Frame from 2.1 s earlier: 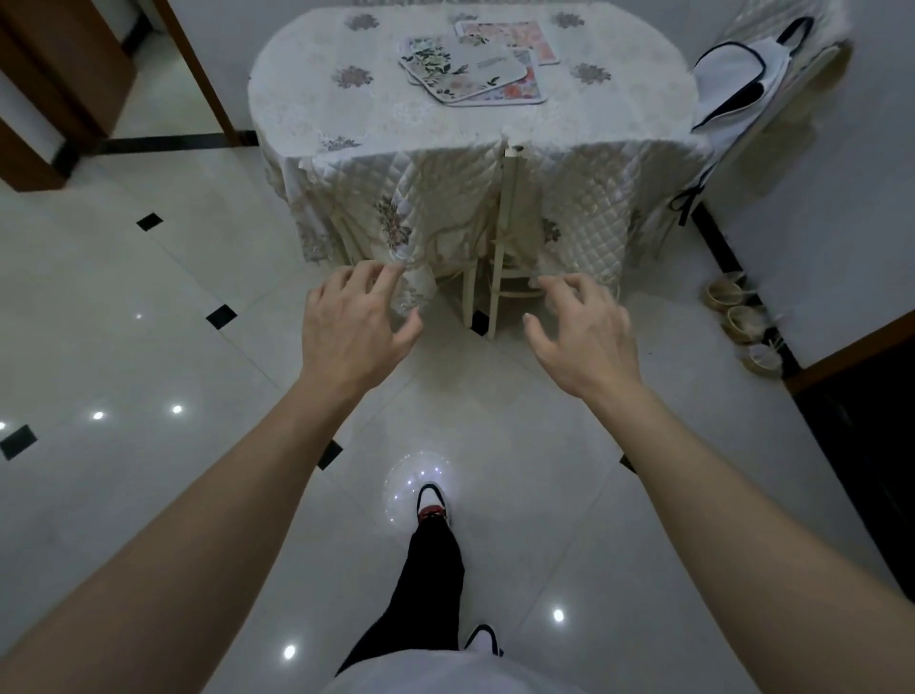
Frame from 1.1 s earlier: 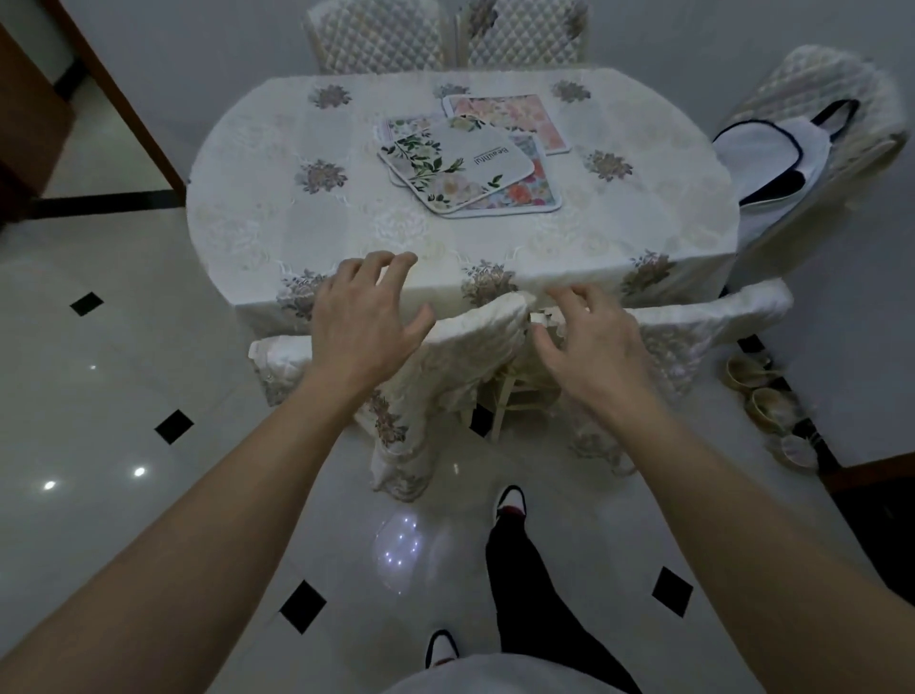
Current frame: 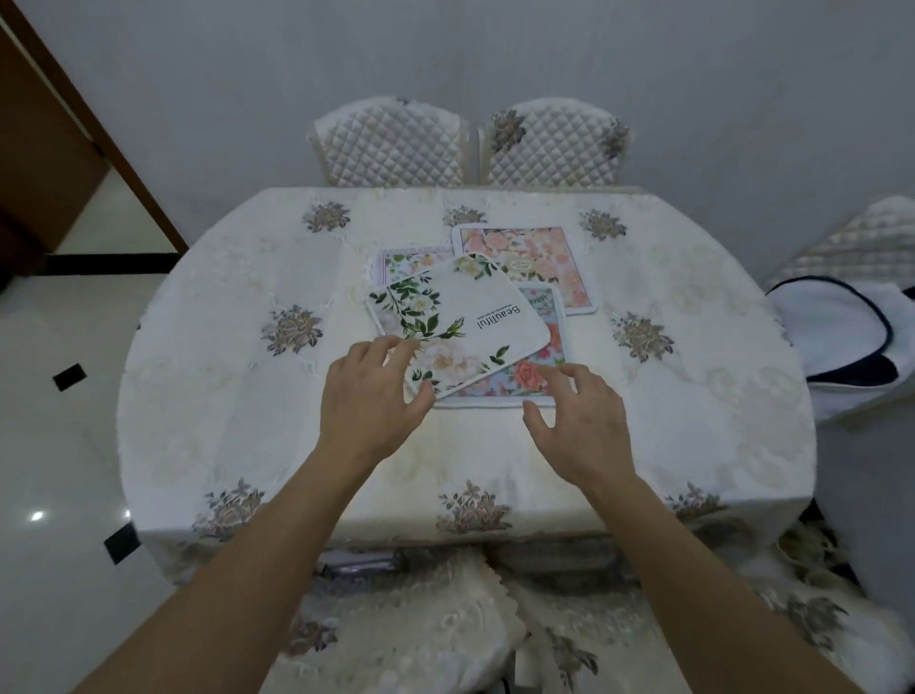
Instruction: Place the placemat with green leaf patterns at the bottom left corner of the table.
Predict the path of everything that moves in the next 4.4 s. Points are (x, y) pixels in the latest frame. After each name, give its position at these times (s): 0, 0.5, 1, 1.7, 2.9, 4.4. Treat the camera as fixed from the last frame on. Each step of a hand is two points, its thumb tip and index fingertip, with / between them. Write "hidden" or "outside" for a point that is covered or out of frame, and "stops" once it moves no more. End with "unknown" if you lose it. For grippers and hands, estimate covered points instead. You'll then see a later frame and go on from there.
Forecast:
white leafy 'Beautiful' placemat: (457, 322) (457, 322) (452, 322) (456, 325) (389, 368) (364, 418)
left hand: (422, 383)/(410, 352) (412, 363)/(398, 338) (402, 326)/(378, 333) (399, 316)/(387, 325) (298, 339)/(299, 351) (282, 407)/(267, 403)
right hand: (533, 409)/(543, 381) (519, 366)/(528, 340) (512, 305)/(522, 284) (501, 293)/(516, 287) (455, 347)/(458, 356) (429, 411)/(446, 427)

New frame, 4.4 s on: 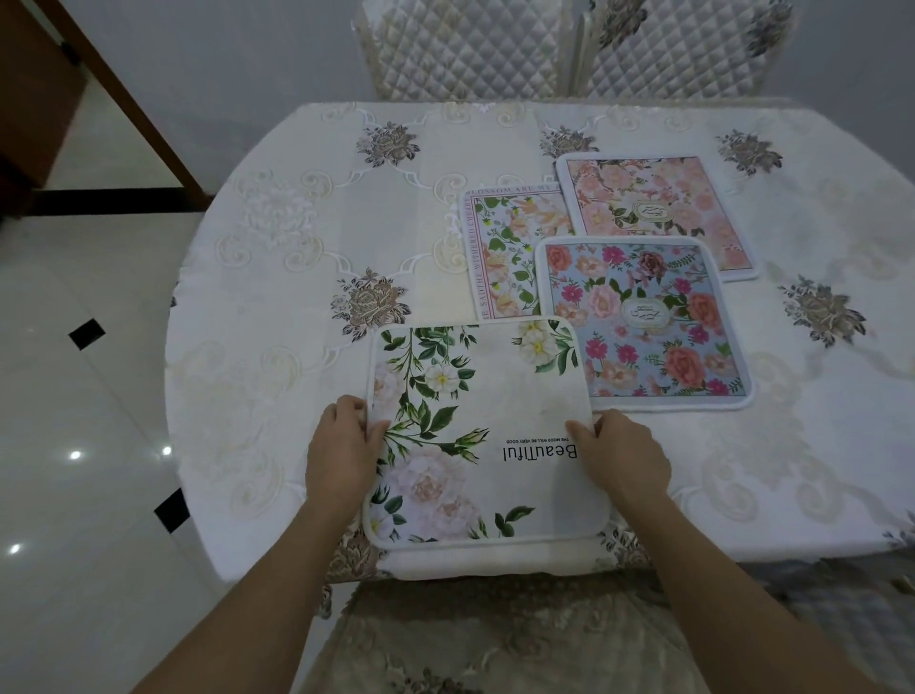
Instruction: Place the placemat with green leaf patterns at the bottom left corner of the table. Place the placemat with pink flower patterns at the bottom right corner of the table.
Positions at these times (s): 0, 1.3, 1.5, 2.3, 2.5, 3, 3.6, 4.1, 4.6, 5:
blue placemat with pink roses: (642, 318) (642, 318) (642, 318) (642, 318) (642, 318) (653, 316) (657, 316) (743, 294) (854, 348) (855, 391)
left hand: (384, 424)/(363, 417) (427, 407)/(398, 371) (472, 424)/(442, 389) (669, 383)/(613, 360) (635, 338)/(591, 325) (591, 290)/(549, 286) (596, 287)/(573, 281) (680, 252)/(660, 243) (785, 303)/(757, 286) (794, 358)/(760, 341)
right hand: (576, 426)/(598, 447) (592, 411)/(617, 373) (630, 430)/(652, 393) (790, 392)/(804, 351) (764, 350)/(777, 321) (722, 304)/(739, 302) (725, 300)/(736, 314) (835, 272)/(835, 283) outside outside

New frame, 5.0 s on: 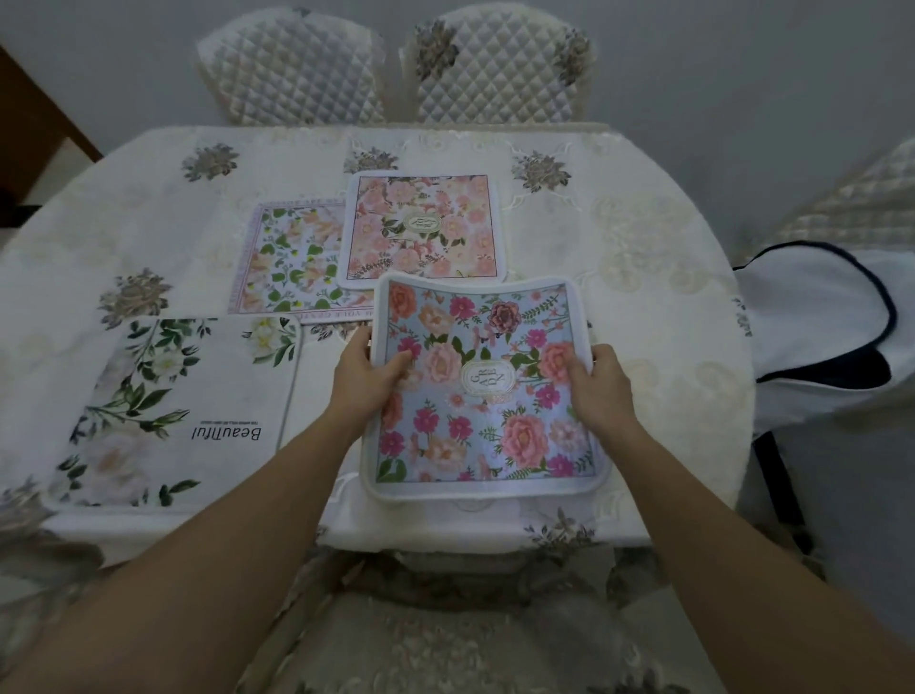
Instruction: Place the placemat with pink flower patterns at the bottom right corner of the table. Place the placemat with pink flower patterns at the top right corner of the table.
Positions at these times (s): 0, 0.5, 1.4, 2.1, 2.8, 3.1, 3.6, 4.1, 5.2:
blue placemat with pink roses: (486, 386) (470, 408) (466, 419) stops
left hand: (410, 352)/(393, 336) (396, 374)/(383, 368) (394, 390)/(378, 369) (402, 368)/(371, 332) (420, 436)/(396, 389) (325, 411)/(304, 369) (142, 334)/(128, 308) (213, 277)/(204, 262) (366, 219)/(343, 228)
right hand: (570, 350)/(575, 362) (546, 382)/(551, 395) (527, 400)/(541, 386) (516, 369)/(556, 337) (505, 437)/(538, 391) (473, 406)/(510, 372) (309, 350)/(358, 316) (337, 297)/(380, 267) (463, 233)/(499, 232)

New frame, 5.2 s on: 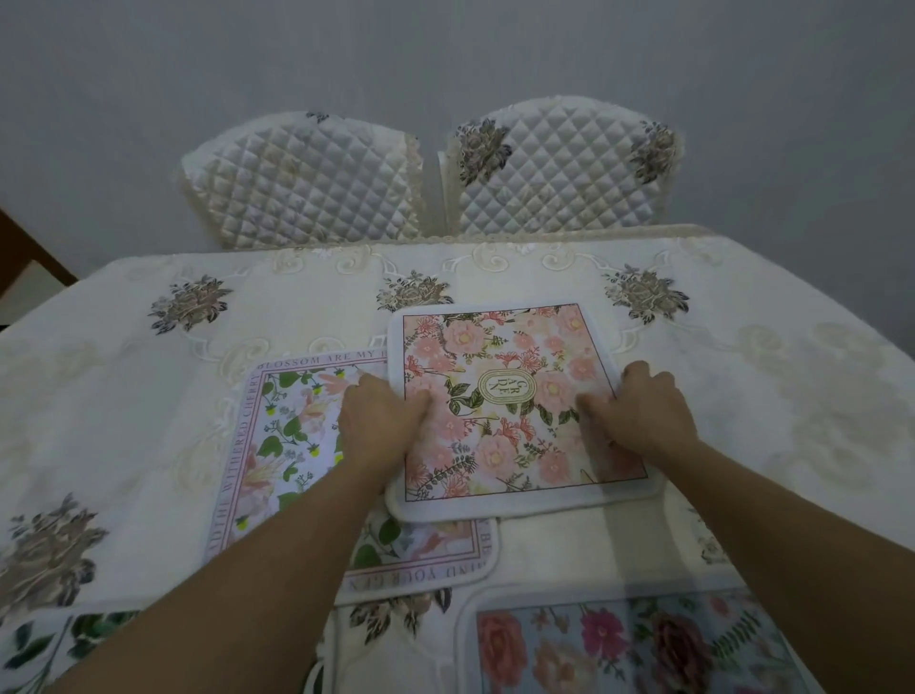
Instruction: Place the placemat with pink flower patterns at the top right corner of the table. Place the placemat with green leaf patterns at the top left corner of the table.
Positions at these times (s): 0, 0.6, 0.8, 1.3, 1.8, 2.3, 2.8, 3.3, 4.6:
peach-pink floral placemat: (510, 398) (553, 402) (606, 412) (624, 341) (596, 327) stops
left hand: (432, 387)/(392, 398) (447, 386)/(428, 389) (492, 395)/(471, 397) (551, 323)/(535, 328) (530, 313)/(503, 319) (533, 316)/(500, 289) (578, 333)/(550, 294) (547, 352)/(508, 319) (171, 524)/(132, 475)
right hand: (580, 399)/(629, 390) (685, 396)/(682, 397) (779, 407)/(768, 407) (745, 331)/(735, 337) (687, 320)/(698, 331) (685, 315)/(706, 289) (641, 330)/(653, 293) (698, 353)/(720, 316) (443, 496)/(489, 432)

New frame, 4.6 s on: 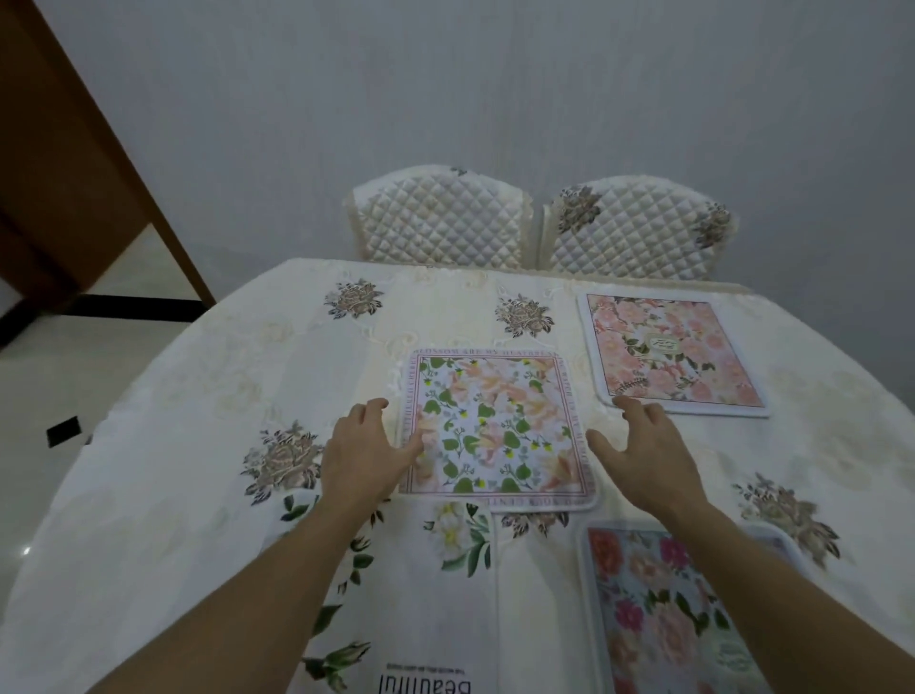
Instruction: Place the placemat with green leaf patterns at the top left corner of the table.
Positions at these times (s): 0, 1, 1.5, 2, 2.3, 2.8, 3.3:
green leaf placemat with lettered border: (492, 424) (493, 422) (459, 362) (436, 330) stops
left hand: (419, 430)/(383, 402) (420, 398)/(408, 408) (385, 332)/(382, 343) (370, 299)/(368, 307) (369, 306)/(363, 313) (389, 317)/(389, 295) (412, 324)/(404, 297)
right hand: (592, 431)/(614, 401) (559, 415)/(574, 414) (533, 349)/(532, 347) (503, 325)/(504, 320) (497, 337)/(505, 332) (480, 332)/(482, 307) (444, 324)/(468, 299)

